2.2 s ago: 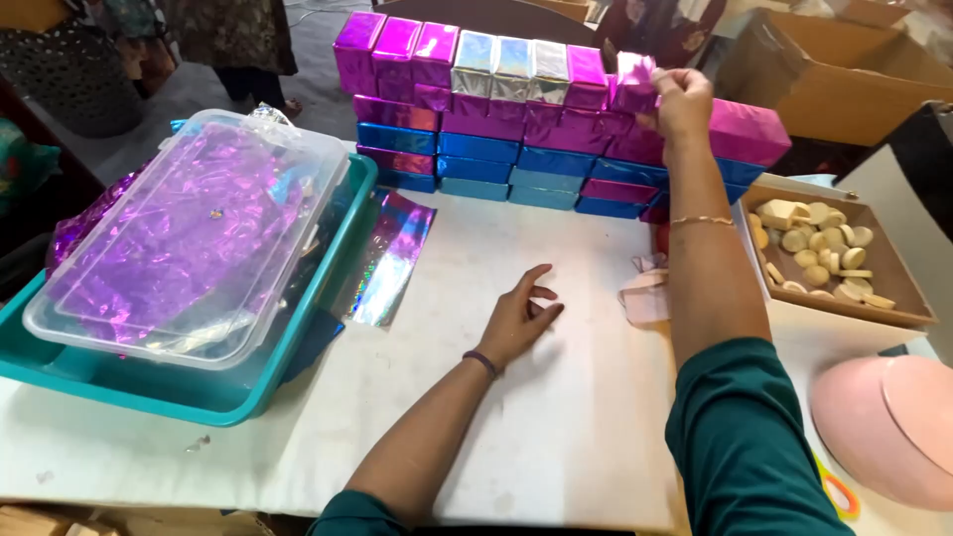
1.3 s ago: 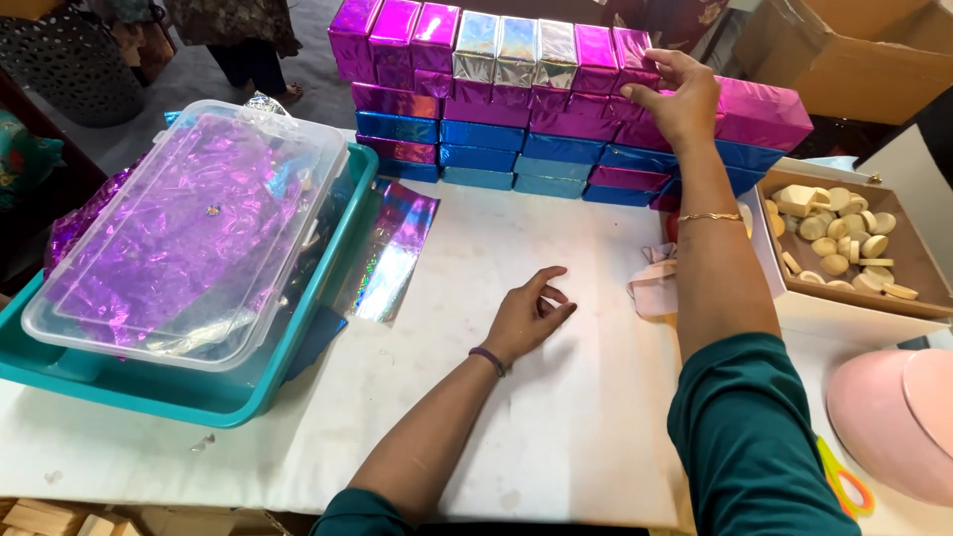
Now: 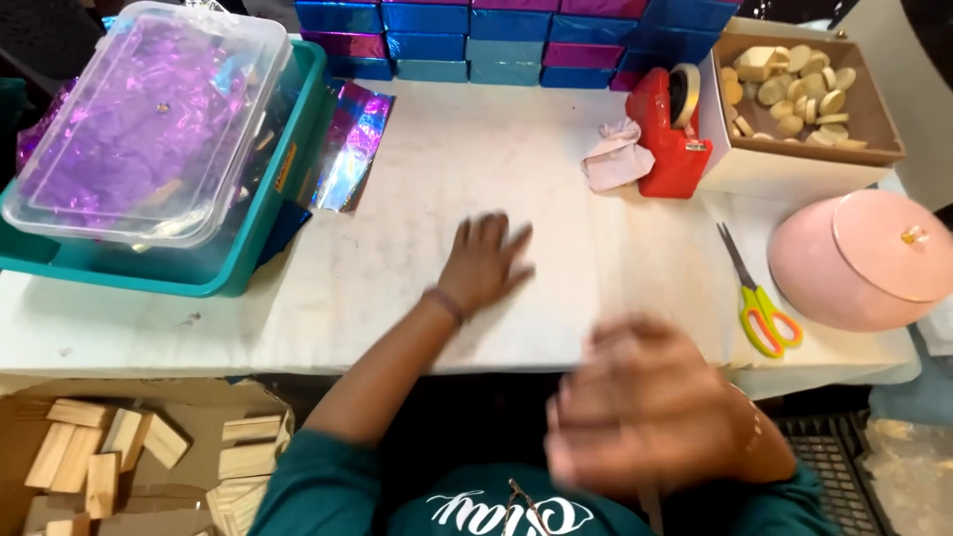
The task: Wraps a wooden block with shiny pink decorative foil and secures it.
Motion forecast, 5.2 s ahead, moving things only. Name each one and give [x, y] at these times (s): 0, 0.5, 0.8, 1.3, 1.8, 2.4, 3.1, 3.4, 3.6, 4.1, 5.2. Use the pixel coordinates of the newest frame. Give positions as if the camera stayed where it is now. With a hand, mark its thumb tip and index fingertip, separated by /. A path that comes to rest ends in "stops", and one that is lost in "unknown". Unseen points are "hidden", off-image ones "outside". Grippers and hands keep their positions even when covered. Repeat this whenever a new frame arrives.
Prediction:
wooden block with swivel lid: hidden [227, 392] [227, 392] [228, 414] [218, 419] [285, 284] [512, 162] [493, 152] [475, 149] [482, 174] [32, 527]
plain wooden block: hidden hidden [221, 443] [221, 443] [232, 456] [322, 363] [504, 237] [504, 237] [504, 237] [504, 237] [493, 235]
left hand: [527, 269]/[527, 229] [280, 391]/[254, 367] [142, 435]/[101, 470] [260, 422]/[225, 419] [235, 419]/[213, 430] [329, 301]/[297, 255] [511, 158]/[492, 119] [492, 145]/[464, 94] [477, 135]/[453, 84] [490, 141]/[476, 91] [107, 496]/[48, 520]
right hand: [571, 443]/[571, 440] [475, 247]/[465, 216] [470, 244]/[461, 214] [466, 247]/[458, 218] [467, 248]/[460, 220] [471, 236]/[471, 207] [514, 192]/[515, 149] [515, 187]/[513, 140] [505, 208]/[502, 145] [508, 218]/[523, 138] [483, 249]/[480, 189]

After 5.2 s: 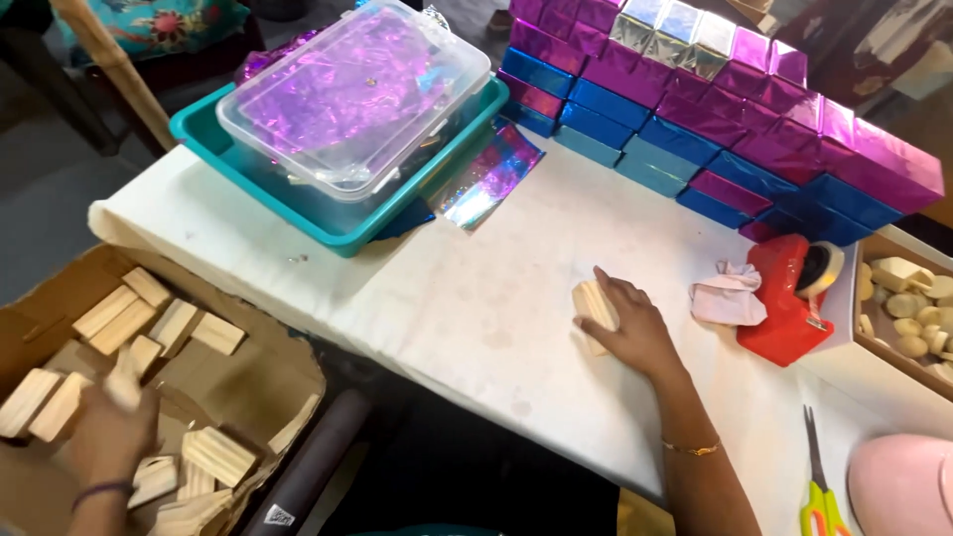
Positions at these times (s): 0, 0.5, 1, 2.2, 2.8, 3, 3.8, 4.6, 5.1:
wooden block with swivel lid: [122, 387] [233, 356] [385, 315] [258, 365] [609, 233] [597, 234] [650, 228] [662, 240] [663, 238]
plain wooden block: [594, 314] [656, 348] [736, 467] [786, 454] stops
pale pink cloth: [727, 295] [727, 295] [727, 295] [699, 292] [675, 299] [663, 304] [651, 269] hidden hidden
left hand: [156, 390]/[101, 387] [215, 486]/[194, 454] [408, 336]/[406, 303] [285, 382]/[282, 351] [603, 185]/[614, 208] [592, 190]/[611, 208] [651, 231]/[642, 229] [673, 269]/[658, 228] [668, 251]/[651, 227]
right hand: [579, 322]/[597, 269] [651, 368]/[664, 316] [727, 398]/[757, 363] [697, 305]/[704, 286] [679, 309]/[691, 287] [668, 313]/[670, 292] [638, 268]/[637, 251] [645, 263]/[640, 255] [643, 266]/[645, 253]

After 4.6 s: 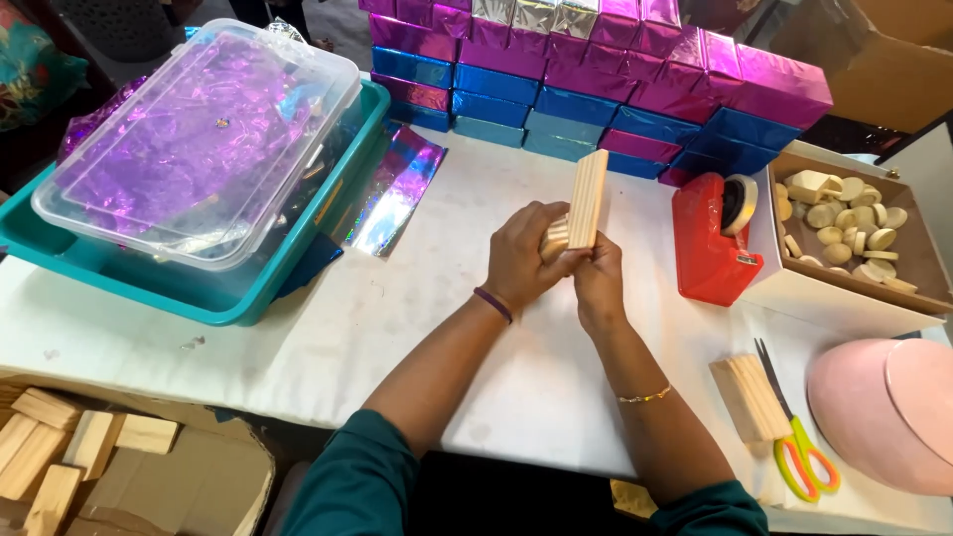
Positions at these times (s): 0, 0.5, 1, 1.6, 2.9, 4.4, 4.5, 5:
wooden block with swivel lid: [575, 220] [575, 217] [565, 216] [559, 218] [525, 229] [555, 218] [548, 238] [563, 217]
pale pink cloth: hidden hidden [586, 260] [579, 263] [525, 262] [573, 254] [561, 257] [580, 254]
left hand: [593, 248]/[567, 208] [584, 230]/[562, 208] [574, 217]/[571, 215] [571, 220]/[563, 218] [523, 188]/[531, 202] [579, 239]/[561, 209] [568, 222]/[564, 216] [586, 241]/[565, 206]
right hand: [569, 243]/[562, 237] [567, 247]/[564, 234] [567, 253]/[562, 239] [562, 258]/[553, 240] [540, 272]/[539, 264] [558, 247]/[556, 242] stops

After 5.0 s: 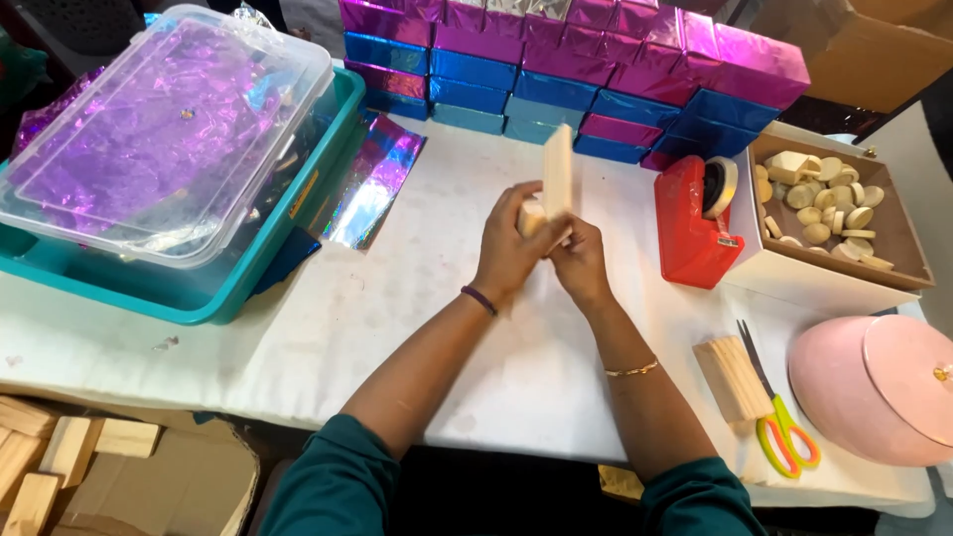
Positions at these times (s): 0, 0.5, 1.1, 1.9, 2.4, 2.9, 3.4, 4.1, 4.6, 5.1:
wooden block with swivel lid: [546, 203] [557, 208] [557, 279] [549, 272] [571, 274] [567, 272] [574, 275] [565, 260] [574, 268] [575, 274]
pale pink cloth: [564, 240] [572, 232] [582, 220] [577, 191] [592, 223] [585, 212] [603, 236] [580, 190] [591, 225] [598, 228]
left hand: [569, 225]/[548, 191] [571, 225]/[546, 198] [559, 221]/[575, 214] [550, 209]/[576, 207] [585, 241]/[598, 238] [576, 235]/[593, 236] [590, 242]/[604, 241] [564, 219]/[578, 226] [585, 238]/[597, 233] [593, 251]/[600, 245]
right hand: [548, 236]/[544, 226] [552, 240]/[547, 237] [584, 219]/[585, 207] [570, 232]/[564, 192] [619, 216]/[590, 215] [616, 215]/[590, 202] [623, 218]/[595, 222] [604, 211]/[597, 175] [624, 212]/[591, 210] [638, 212]/[588, 216]

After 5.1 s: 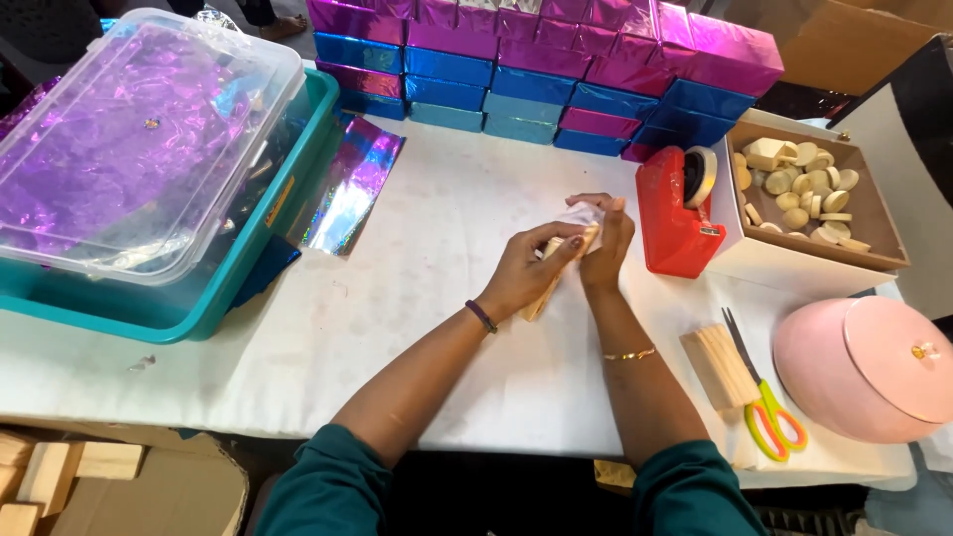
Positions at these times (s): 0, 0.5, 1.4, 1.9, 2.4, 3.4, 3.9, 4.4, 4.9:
wooden block with swivel lid: [560, 268] [559, 264] [533, 219] [553, 238] [548, 238] [531, 247] [536, 245] stops
pale pink cloth: [581, 220] [592, 227] [570, 225] [524, 231] hidden hidden hidden hidden hidden
left hand: [577, 244]/[584, 238] [575, 239]/[582, 232] [539, 220]/[535, 205] [545, 256]/[541, 236] [533, 260]/[527, 228] [532, 263]/[525, 241] [541, 270]/[528, 231] stops
right hand: [620, 203]/[571, 209] [622, 206]/[575, 226] [541, 228]/[553, 210] [530, 228]/[530, 200] [517, 230]/[513, 210] [526, 230]/[526, 199] [542, 221]/[542, 197] [546, 225]/[540, 203] [547, 224]/[539, 207]

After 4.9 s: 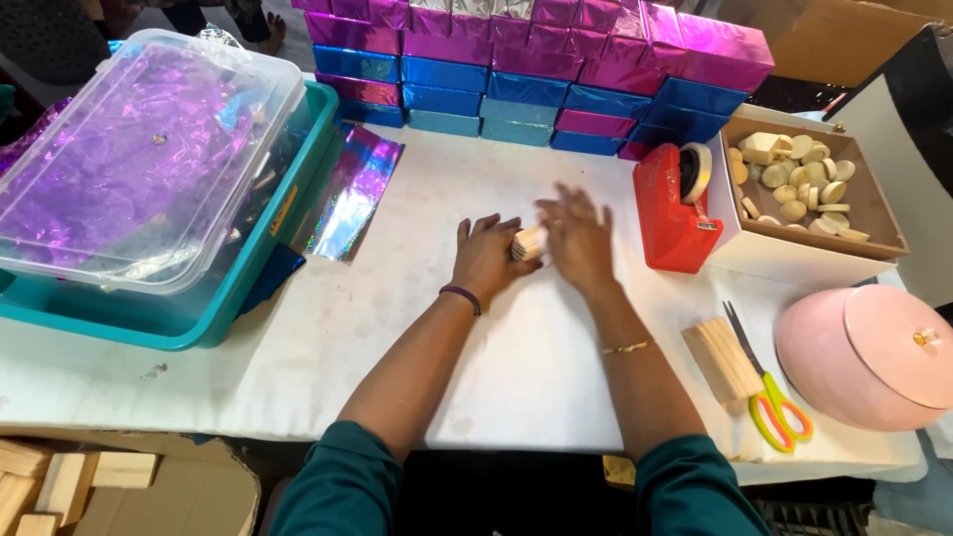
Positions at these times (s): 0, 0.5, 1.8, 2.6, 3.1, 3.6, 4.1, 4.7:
pale pink cloth: hidden hidden [558, 200] [505, 217] [525, 208] [532, 208] [542, 206] [547, 195]
right hand: [541, 224]/[533, 208] [537, 229]/[530, 212] [521, 234]/[512, 211] [539, 225]/[533, 207] [537, 224]/[532, 201] [546, 221]/[543, 199] [553, 222]/[549, 202] [555, 222]/[556, 198]

